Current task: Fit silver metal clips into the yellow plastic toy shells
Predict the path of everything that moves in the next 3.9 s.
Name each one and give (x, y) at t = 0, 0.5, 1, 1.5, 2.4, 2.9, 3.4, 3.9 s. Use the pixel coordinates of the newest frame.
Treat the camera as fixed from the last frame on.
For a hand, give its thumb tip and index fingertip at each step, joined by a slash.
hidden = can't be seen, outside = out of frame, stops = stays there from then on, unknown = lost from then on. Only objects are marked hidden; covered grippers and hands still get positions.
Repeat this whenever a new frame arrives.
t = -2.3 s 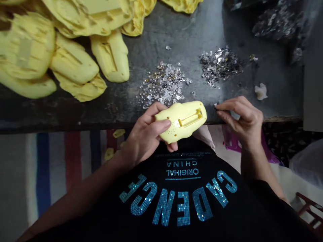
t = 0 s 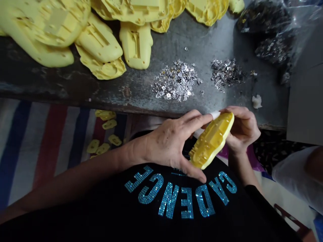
yellow plastic toy shell: (212, 141) (210, 129) (186, 121) (169, 117) (183, 123) (186, 125) (185, 123) (191, 117)
small silver metal clip: hidden hidden hidden (208, 95) (195, 119) (196, 121) (192, 119) hidden
left hand: (203, 184)/(220, 121) (203, 161)/(213, 116) (188, 115)/(183, 98) (165, 113)/(164, 98) (181, 113)/(189, 104) (184, 116)/(191, 103) (185, 113)/(189, 100) (195, 126)/(194, 103)
right hand: (218, 127)/(226, 112) (217, 124)/(227, 111) (193, 124)/(196, 109) (210, 97)/(208, 97) (198, 124)/(200, 121) (200, 126)/(196, 128) (198, 128)/(187, 127) (195, 125)/(199, 101)

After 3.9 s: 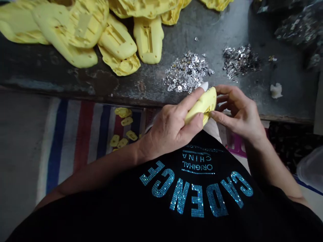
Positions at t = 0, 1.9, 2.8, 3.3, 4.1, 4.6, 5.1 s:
yellow plastic toy shell: (203, 107) (179, 98) (195, 99) (200, 108) (198, 106) (201, 105) (204, 106)
small silver metal clip: hidden (250, 74) (213, 95) (213, 105) (215, 102) (213, 104) (218, 104)
left hand: (208, 114)/(206, 92) (166, 100)/(157, 102) (187, 104)/(177, 105) (201, 112)/(188, 110) (198, 108)/(185, 109) (205, 115)/(188, 112) (204, 113)/(190, 110)
right hand: (207, 115)/(210, 91) (246, 79)/(244, 74) (214, 94)/(216, 98) (213, 104)/(218, 106) (220, 103)/(215, 100) (214, 105)/(216, 108) (217, 105)/(223, 109)

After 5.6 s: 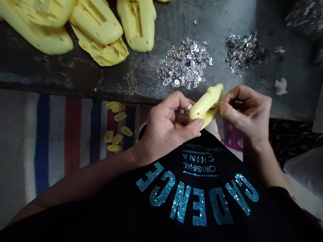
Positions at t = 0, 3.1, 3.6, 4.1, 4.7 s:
yellow plastic toy shell: hidden (150, 28) (195, 96) (195, 92) (198, 94)
small silver metal clip: hidden hidden (243, 79) (227, 86) (225, 91)
left hand: (212, 125)/(191, 116) (127, 87)/(97, 38) (188, 91)/(184, 97) (190, 88)/(187, 94) (194, 94)/(190, 97)
right hand: (217, 104)/(225, 108) (169, 42)/(165, 36) (243, 82)/(241, 82) (232, 87)/(228, 88) (226, 95)/(227, 94)

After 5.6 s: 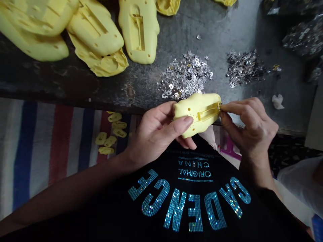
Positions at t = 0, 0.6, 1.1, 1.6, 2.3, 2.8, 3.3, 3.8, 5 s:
yellow plastic toy shell: (197, 114) (197, 114) (210, 121) (228, 154) (192, 114) (187, 124) (171, 110) (188, 118) (193, 130)
small silver metal clip: hidden hidden hidden hidden hidden hidden hidden (203, 113) (207, 126)
left hand: (195, 118)/(195, 117) (192, 115)/(193, 115) (209, 147)/(208, 136) (216, 201)/(241, 129) (196, 127)/(188, 105) (178, 133)/(177, 102) (158, 108)/(163, 90) (187, 123)/(183, 98) (194, 132)/(195, 111)
right hand: (222, 113)/(218, 112) (224, 117)/(218, 110) (221, 116)/(222, 101) (236, 138)/(246, 119) (210, 136)/(220, 108) (208, 123)/(206, 109) (213, 75)/(212, 80) (208, 114)/(210, 119) (206, 125)/(211, 128)

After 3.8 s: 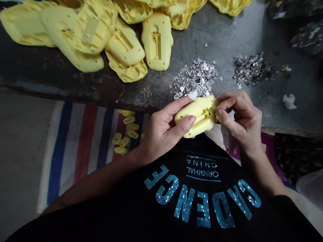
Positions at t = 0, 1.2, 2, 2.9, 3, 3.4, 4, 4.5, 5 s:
yellow plastic toy shell: (197, 116) (202, 127) (202, 128) (203, 126) (203, 125) (204, 125) (209, 123) (230, 117) (248, 149)
small silver metal clip: (212, 111) (215, 123) (214, 123) (213, 120) (213, 119) (213, 121) hidden hidden hidden
left hand: (197, 120)/(193, 98) (203, 127)/(205, 109) (199, 119)/(201, 106) (197, 120)/(201, 102) (199, 120)/(202, 103) (201, 123)/(204, 106) (207, 135)/(217, 114) (231, 148)/(240, 128) (241, 188)/(258, 142)
right hand: (216, 112)/(219, 117) (214, 123)/(219, 126) (217, 130)/(211, 125) (220, 126)/(213, 121) (220, 126)/(212, 122) (224, 128)/(216, 122) (215, 125)/(218, 103) (223, 127)/(227, 109) (252, 147)/(272, 127)

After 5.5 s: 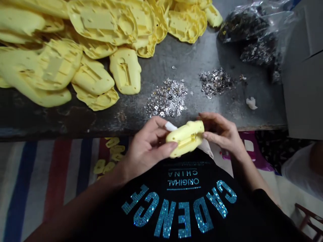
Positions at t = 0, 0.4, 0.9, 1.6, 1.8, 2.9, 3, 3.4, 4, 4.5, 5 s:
yellow plastic toy shell: (185, 138) (177, 152) (179, 157) (174, 130) (174, 130) (168, 128) (168, 129) (166, 132) (166, 130) (167, 132) (177, 133)
small silver metal clip: hidden hidden hidden hidden hidden hidden hidden hidden hidden (199, 110) (200, 131)
left hand: (179, 148)/(172, 132) (164, 150)/(169, 132) (169, 161)/(177, 142) (169, 132)/(165, 118) (168, 133)/(163, 116) (161, 132)/(158, 116) (162, 132)/(158, 117) (160, 135)/(154, 121) (158, 134)/(156, 119) (162, 137)/(158, 121) (176, 135)/(172, 121)
right hand: (202, 131)/(201, 114) (210, 101)/(209, 102) (206, 101)/(206, 101) (212, 107)/(210, 107) (213, 107)/(211, 107) (200, 100)/(193, 101) (208, 101)/(203, 103) (204, 114)/(201, 113) (199, 117)/(197, 117) (201, 111)/(200, 111) (200, 134)/(201, 135)

